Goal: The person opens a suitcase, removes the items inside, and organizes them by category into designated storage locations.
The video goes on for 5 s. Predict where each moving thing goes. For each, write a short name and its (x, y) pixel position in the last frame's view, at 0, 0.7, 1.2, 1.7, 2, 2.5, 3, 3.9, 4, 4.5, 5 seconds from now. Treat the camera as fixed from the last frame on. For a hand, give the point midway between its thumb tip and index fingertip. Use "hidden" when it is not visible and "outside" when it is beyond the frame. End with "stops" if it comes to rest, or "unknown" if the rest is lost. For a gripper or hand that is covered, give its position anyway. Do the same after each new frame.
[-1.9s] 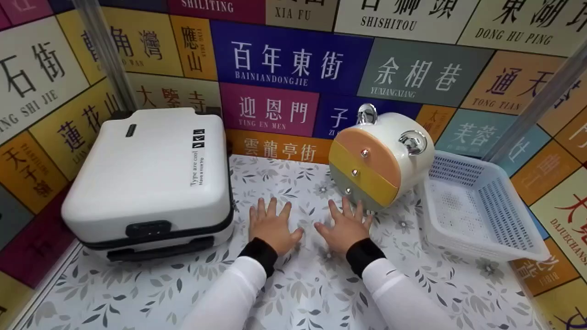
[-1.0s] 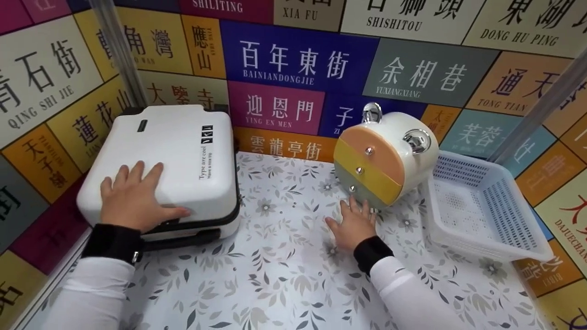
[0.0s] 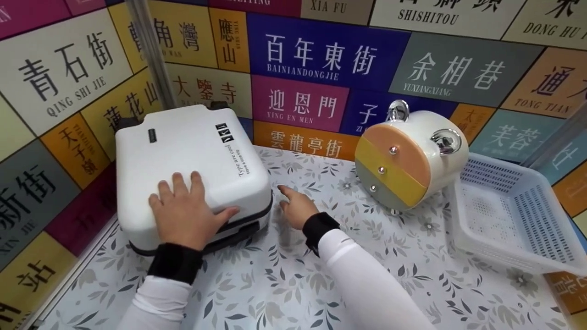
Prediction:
small white wheeled suitcase: (193, 174) (199, 174) (199, 174) (199, 175) (199, 176) (200, 178) (201, 176) (202, 175) (202, 175) (207, 171) (232, 174)
left hand: (222, 188) (236, 184) (239, 183) (242, 181) (242, 181) (203, 192) (204, 194) (212, 192) (213, 192) (236, 194) (277, 200)
right hand: (285, 189) (285, 183) (292, 182) (297, 189) (300, 197) (294, 196) (297, 197) (297, 203) (297, 204) (295, 207) (315, 203)

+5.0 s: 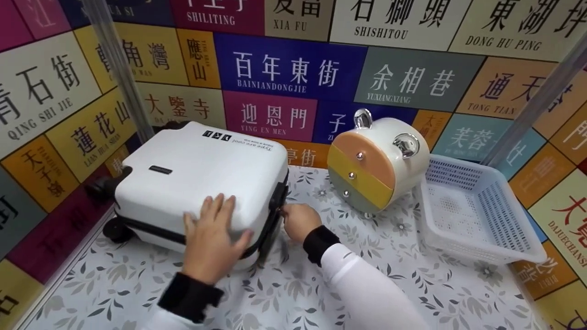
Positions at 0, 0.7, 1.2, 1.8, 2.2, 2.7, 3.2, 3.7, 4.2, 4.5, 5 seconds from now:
small white wheeled suitcase: (204, 188) (208, 187) (210, 187) (214, 189) (215, 189) (223, 189) (225, 190) (225, 189) (226, 190) stops
left hand: (248, 210) (167, 188) (174, 191) (181, 195) (175, 194) (187, 199) (190, 201) (191, 201) (194, 202) (195, 202) (199, 203)
right hand: (289, 211) (289, 210) (292, 215) (302, 212) (303, 213) (310, 215) (315, 219) (315, 223) (317, 227) stops

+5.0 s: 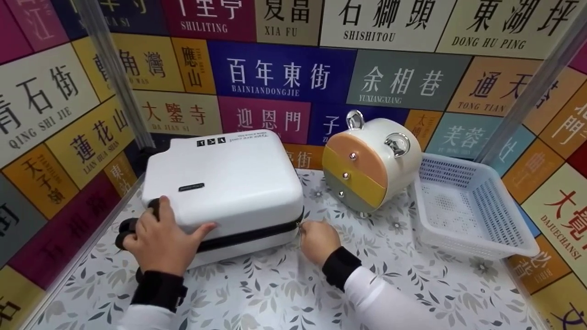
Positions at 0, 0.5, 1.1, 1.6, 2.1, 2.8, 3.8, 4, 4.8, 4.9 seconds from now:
small white wheeled suitcase: (225, 192) (225, 192) (228, 194) (229, 194) (228, 194) (229, 195) (231, 197) stops
left hand: (195, 206) (200, 207) (210, 219) (214, 216) (220, 215) (183, 206) (184, 193) (188, 198) (187, 204) (184, 202)
right hand: (311, 231) (301, 233) (299, 229) (299, 227) (282, 236) (280, 234) (275, 247) (281, 245) (289, 239) (289, 239)

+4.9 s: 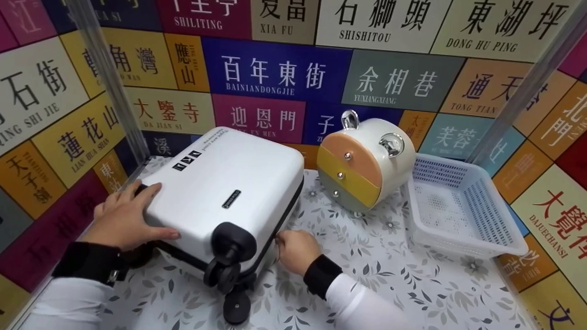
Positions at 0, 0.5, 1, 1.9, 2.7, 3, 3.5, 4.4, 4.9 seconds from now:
small white wheeled suitcase: (227, 200) (228, 200) (227, 200) (230, 200) (229, 200) (230, 200) (232, 201) (244, 199) (248, 199)
left hand: (177, 202) (174, 202) (175, 205) (189, 213) (189, 214) (190, 214) (192, 214) (235, 242) (258, 250)
right hand: (284, 238) (288, 240) (287, 251) (302, 245) (302, 255) (304, 256) (304, 263) (330, 231) unknown

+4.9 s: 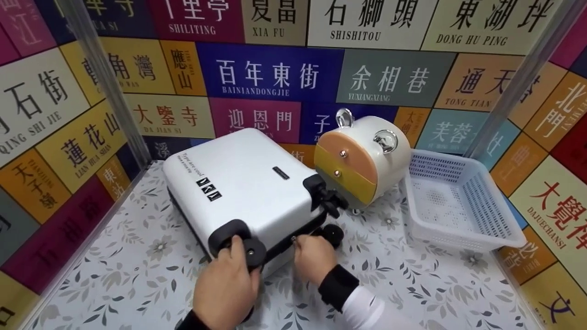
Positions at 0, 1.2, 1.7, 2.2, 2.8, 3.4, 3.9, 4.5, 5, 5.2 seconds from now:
left hand: (254, 247) (202, 160) (194, 155) (190, 162) (181, 188) (191, 201) (190, 204) (191, 210) (203, 219) (207, 220)

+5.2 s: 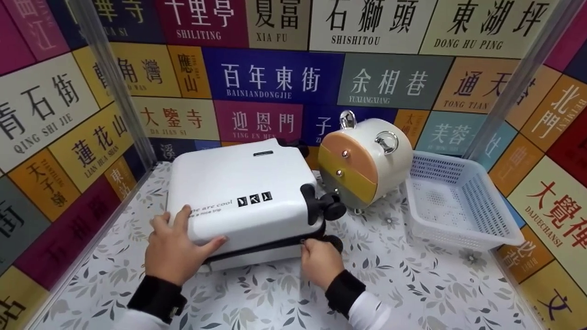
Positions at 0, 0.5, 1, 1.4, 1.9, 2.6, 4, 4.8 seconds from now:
small white wheeled suitcase: (244, 199) (245, 200) (249, 198) (249, 199) (247, 199) (249, 199) (219, 197) (217, 197)
left hand: (213, 217) (227, 225) (240, 220) (243, 222) unknown
right hand: (313, 245) (316, 232) (320, 226) (318, 225) (319, 227) (322, 230) (353, 216) (341, 217)

